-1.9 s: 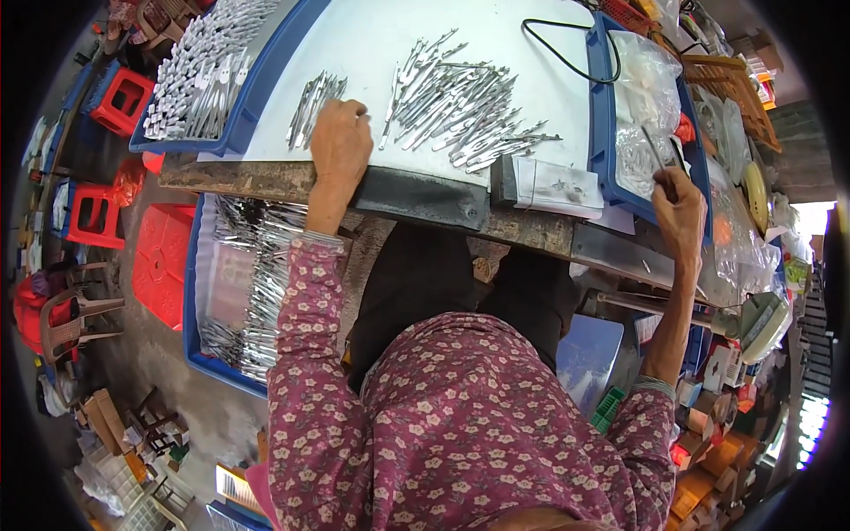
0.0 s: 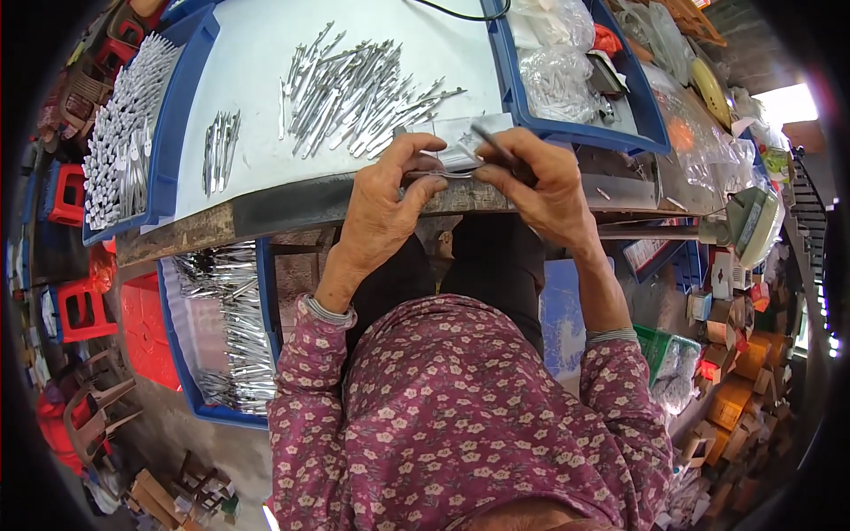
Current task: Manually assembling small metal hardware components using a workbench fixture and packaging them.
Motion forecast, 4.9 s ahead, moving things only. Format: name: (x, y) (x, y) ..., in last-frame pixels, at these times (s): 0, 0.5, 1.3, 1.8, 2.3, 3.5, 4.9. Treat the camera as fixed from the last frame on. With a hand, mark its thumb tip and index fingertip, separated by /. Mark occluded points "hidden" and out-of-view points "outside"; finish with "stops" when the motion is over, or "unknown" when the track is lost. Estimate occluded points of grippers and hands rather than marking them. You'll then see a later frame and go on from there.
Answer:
dark-handled screwdriver: (502, 153) (479, 201) (473, 207) (469, 193) (462, 159) (492, 113) (539, 106)
slim metal compass leg: (436, 171) (437, 172) (434, 177) (430, 173) (432, 153) (433, 152) (438, 149)
left hand: (439, 181)/(438, 147) (439, 184)/(444, 141) (436, 188)/(445, 147) (426, 185)/(441, 145) (420, 157)/(415, 150) stops
right hand: (483, 175)/(485, 151) (482, 190)/(469, 176) (481, 196)/(463, 181) (481, 193)/(458, 177) (478, 161)/(457, 148) (451, 129)/(465, 112) (479, 107)/(495, 100)

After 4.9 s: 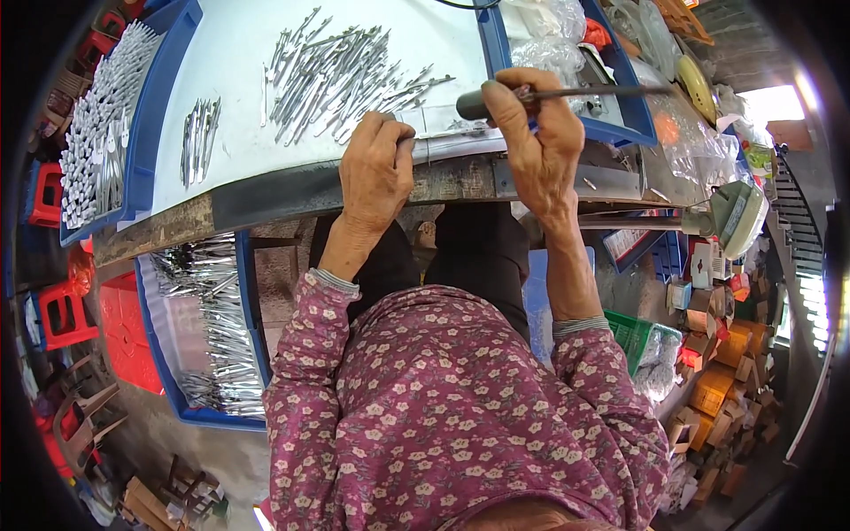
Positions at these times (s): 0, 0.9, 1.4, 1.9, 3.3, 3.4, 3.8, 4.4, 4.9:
dark-handled screwdriver: (538, 96) (519, 107) (552, 127) (577, 80) (557, 87) (558, 82) (604, 79) (531, 123) (505, 126)
slim metal compass leg: (428, 137) (433, 136) (450, 130) (315, 122) (196, 135) (198, 134) hidden hidden hidden
left hand: (406, 141)/(407, 137) (413, 142)/(413, 134) (427, 136)/(429, 128) (302, 141)/(301, 133) (197, 147)/(194, 141) (198, 148)/(197, 141) (263, 112)/(262, 108) (253, 122)/(247, 114) (269, 127)/(267, 121)
right hand: (478, 93)/(493, 87) (483, 106)/(490, 105) (527, 117)/(525, 119) (578, 95)/(573, 82) (567, 93)/(559, 83) (568, 91)/(562, 80) (592, 81)/(589, 72) (502, 121)/(500, 112) (489, 128)/(490, 122)

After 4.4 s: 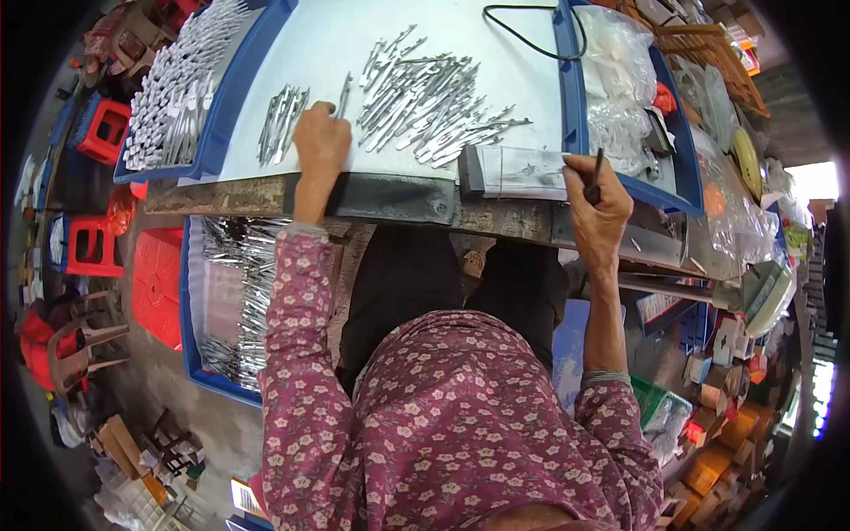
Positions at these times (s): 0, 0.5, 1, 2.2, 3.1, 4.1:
dark-handled screwdriver: (595, 179) (571, 177) (568, 187) (593, 187) (571, 197) (557, 199)
slim metal compass leg: (344, 97) (366, 112) (450, 161) (491, 201) (511, 205) (504, 209)
small white plastic sleeve: hidden hidden hidden (558, 188) (522, 209) (514, 212)
left hand: (335, 120)/(330, 110) (356, 130)/(354, 123) (436, 167)/(441, 161) (488, 207)/(493, 198) (506, 234)/(509, 225) (499, 231)/(508, 225)
right hand: (570, 173)/(570, 164) (556, 176)/(559, 171) (557, 188)/(560, 185) (558, 190)/(557, 183) (534, 209)/(532, 201) (526, 210)/(522, 203)

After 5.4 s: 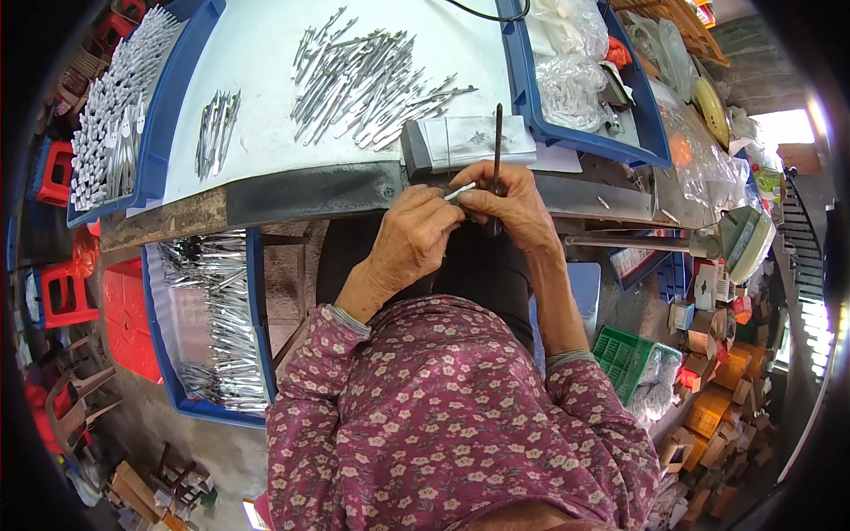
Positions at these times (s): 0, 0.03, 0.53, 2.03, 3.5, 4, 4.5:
slim metal compass leg: (449, 196) (449, 197) (448, 196) (425, 204) stops
left hand: (450, 225)/(457, 217) (450, 225)/(458, 217) (448, 225)/(455, 219) (426, 212)/(428, 201) stops

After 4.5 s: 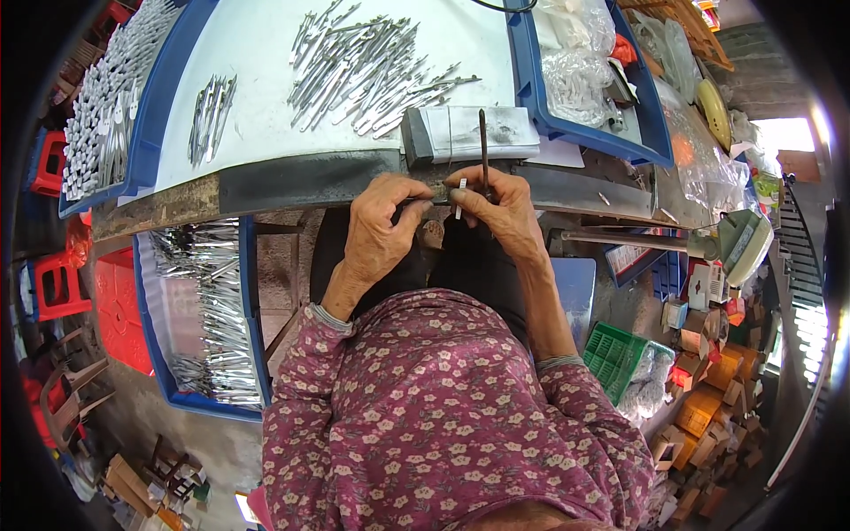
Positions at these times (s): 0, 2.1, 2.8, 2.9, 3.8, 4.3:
dark-handled screwdriver: (485, 166) (487, 168) (501, 171) (507, 170) (553, 127) (480, 113)
slim metal compass leg: (425, 199) (426, 198) (418, 189) (417, 187) (463, 129) (454, 125)
small white plastic sleeve: (461, 198) (460, 198) (470, 199) (472, 197) (520, 137) hidden
left hand: (424, 204)/(424, 194) (423, 204)/(424, 194) (416, 197)/(417, 187) (416, 194)/(417, 183) (443, 135)/(448, 118) (442, 133)/(441, 125)
right hand: (455, 193)/(450, 186) (455, 193)/(450, 184) (462, 199)/(457, 174) (465, 198)/(465, 162) (524, 128)/(506, 122) (487, 131)/(489, 115)

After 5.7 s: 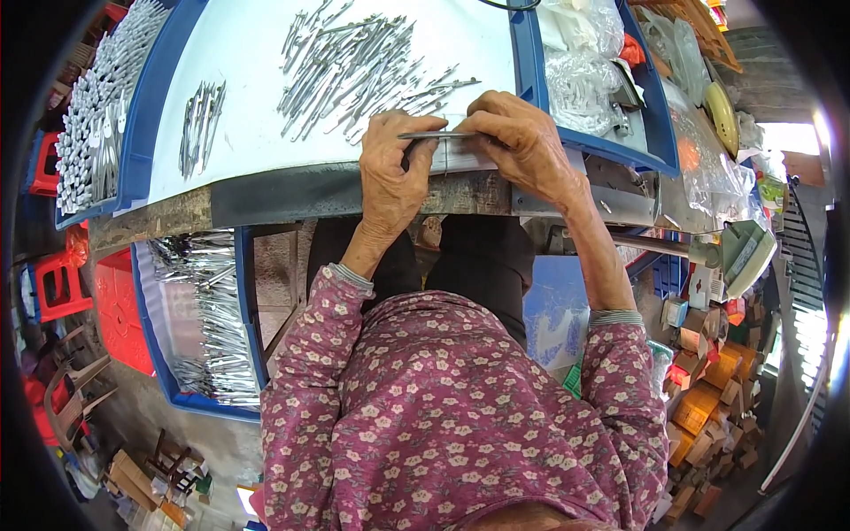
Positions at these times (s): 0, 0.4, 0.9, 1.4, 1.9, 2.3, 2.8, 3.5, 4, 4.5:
dark-handled screwdriver: (458, 134) (462, 131) (498, 93) (511, 101) (547, 114) (584, 171) (577, 159) (562, 142) (534, 134) (565, 171)
slim metal compass leg: (438, 135) (438, 132) (439, 139) (444, 140) (458, 134) (463, 135) (352, 114) (218, 105) hidden hidden
bunch of slim metal compass legs: hidden hidden hidden hidden (312, 23) (312, 23) (312, 23) (312, 23) (331, 18) (350, 38)
left hand: (435, 141)/(439, 125) (429, 140)/(422, 127) (432, 141)/(429, 135) (434, 144)/(430, 138) (433, 138)/(430, 133) (436, 139)/(438, 124) (346, 128)/(343, 122) (235, 116)/(234, 105) (335, 30)/(323, 19) (351, 39)/(350, 32)
right hand: (478, 143)/(467, 129) (484, 141)/(471, 128) (460, 112)/(458, 93) (469, 115)/(484, 110) (512, 112)/(527, 112) (559, 159)/(559, 158) (554, 146)/(549, 144) (541, 131)/(537, 130) (501, 140)/(501, 138) (549, 168)/(547, 159)

